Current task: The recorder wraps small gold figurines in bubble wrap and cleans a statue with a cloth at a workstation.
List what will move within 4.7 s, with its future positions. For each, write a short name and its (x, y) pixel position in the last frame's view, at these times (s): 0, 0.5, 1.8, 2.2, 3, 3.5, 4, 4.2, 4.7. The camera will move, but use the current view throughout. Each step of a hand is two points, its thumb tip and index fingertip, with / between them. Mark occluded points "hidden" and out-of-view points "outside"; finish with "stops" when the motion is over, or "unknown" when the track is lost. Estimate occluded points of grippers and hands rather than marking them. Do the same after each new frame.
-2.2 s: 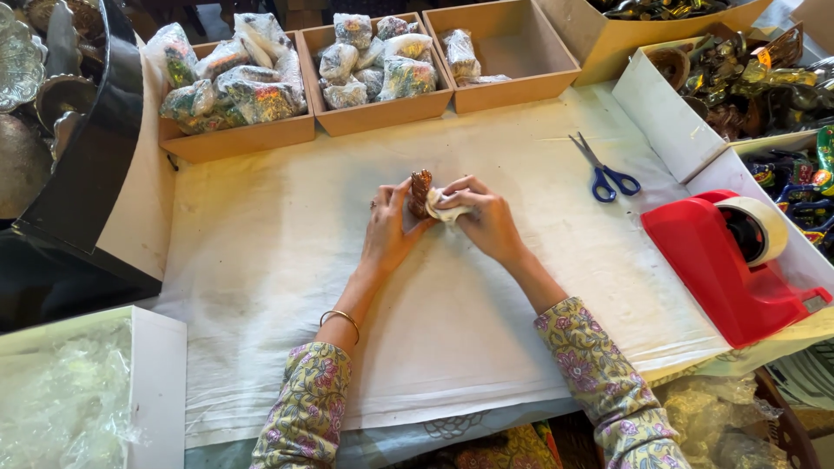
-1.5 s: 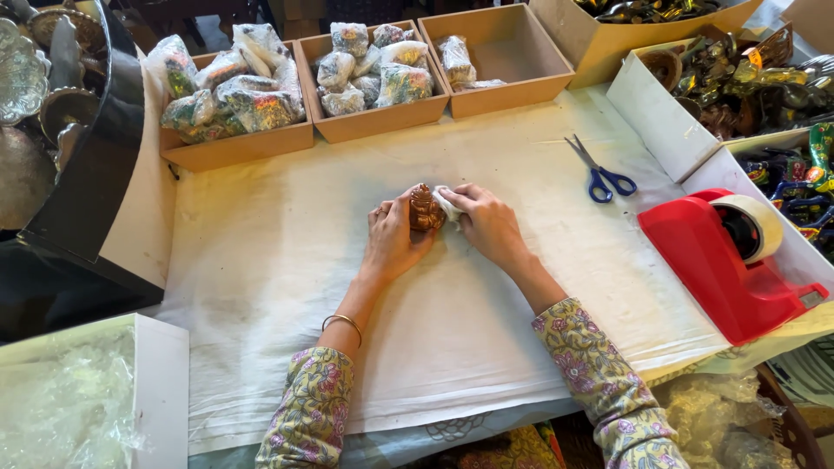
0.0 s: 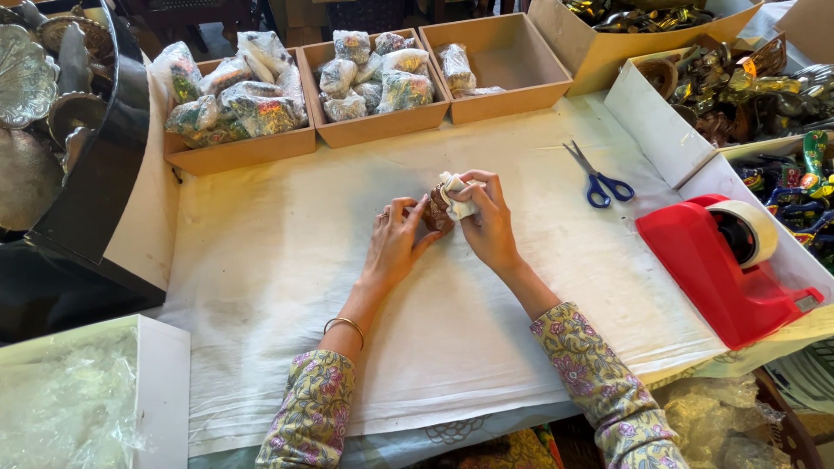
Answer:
small copper-brown statue: (437, 210) (435, 202) (428, 198) (428, 194) (427, 195) (431, 199) (432, 223) stops
small white cloth: (457, 197) (457, 206) (449, 215) (437, 219) (454, 210) (448, 208) (460, 223) (459, 224) (436, 194)
left hand: (438, 236)/(422, 193) (432, 229)/(418, 198) (430, 232)/(415, 197) (442, 244)/(414, 196) (424, 227)/(416, 199) (411, 231)/(405, 198) (429, 234)/(423, 205) (425, 228)/(415, 210) (435, 240)/(425, 204)
right hand: (463, 209)/(456, 197) (468, 218)/(454, 205) (462, 224)/(444, 219) (449, 232)/(425, 214) (464, 222)/(447, 207) (425, 224)/(444, 189) (444, 239)/(444, 215) (440, 240)/(452, 220) (434, 224)/(440, 187)

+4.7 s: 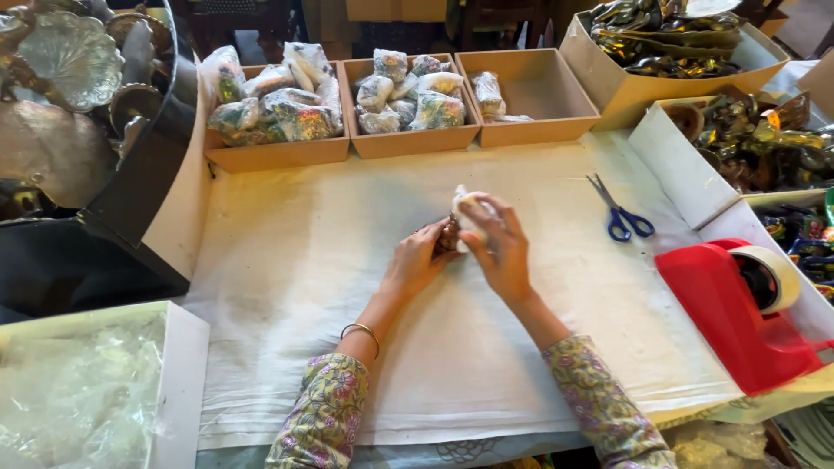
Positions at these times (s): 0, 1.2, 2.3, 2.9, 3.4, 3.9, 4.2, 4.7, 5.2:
small white cloth: (465, 208) (466, 228) (464, 236) (475, 242) (474, 240) (472, 239) (484, 219) (477, 237) (480, 225)
left hand: (455, 253)/(449, 217) (448, 254)/(445, 222) (452, 261)/(445, 227) (546, 361)/(594, 337) (533, 274)/(542, 226) (451, 232)/(454, 215) (449, 237)/(452, 218) (442, 251)/(452, 212) (449, 251)/(449, 213)
right hand: (460, 237)/(470, 202) (462, 239)/(471, 231) (463, 246)/(472, 238) (470, 245)/(481, 235) (475, 232)/(486, 226) (468, 255)/(473, 242) (483, 231)/(488, 223) (473, 249)/(471, 242) (473, 247)/(473, 235)

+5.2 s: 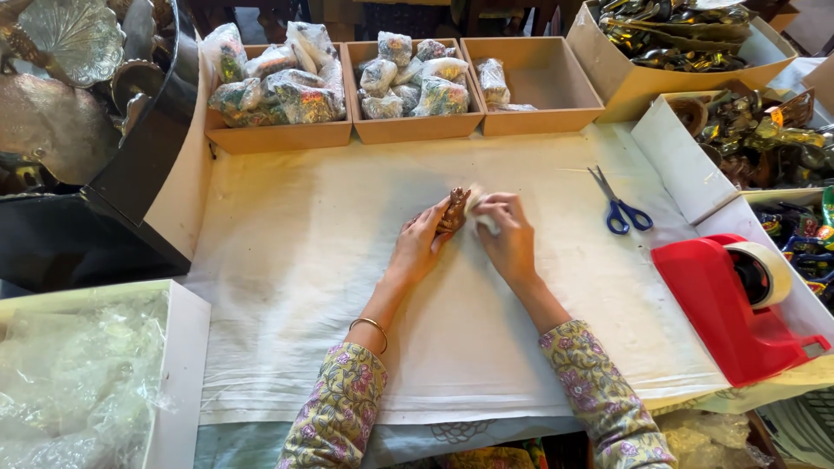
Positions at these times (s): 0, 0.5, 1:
small white cloth: (478, 208) (469, 216) (453, 230)
right hand: (471, 230)/(471, 218) (473, 234)/(466, 224) (461, 246)/(455, 238)

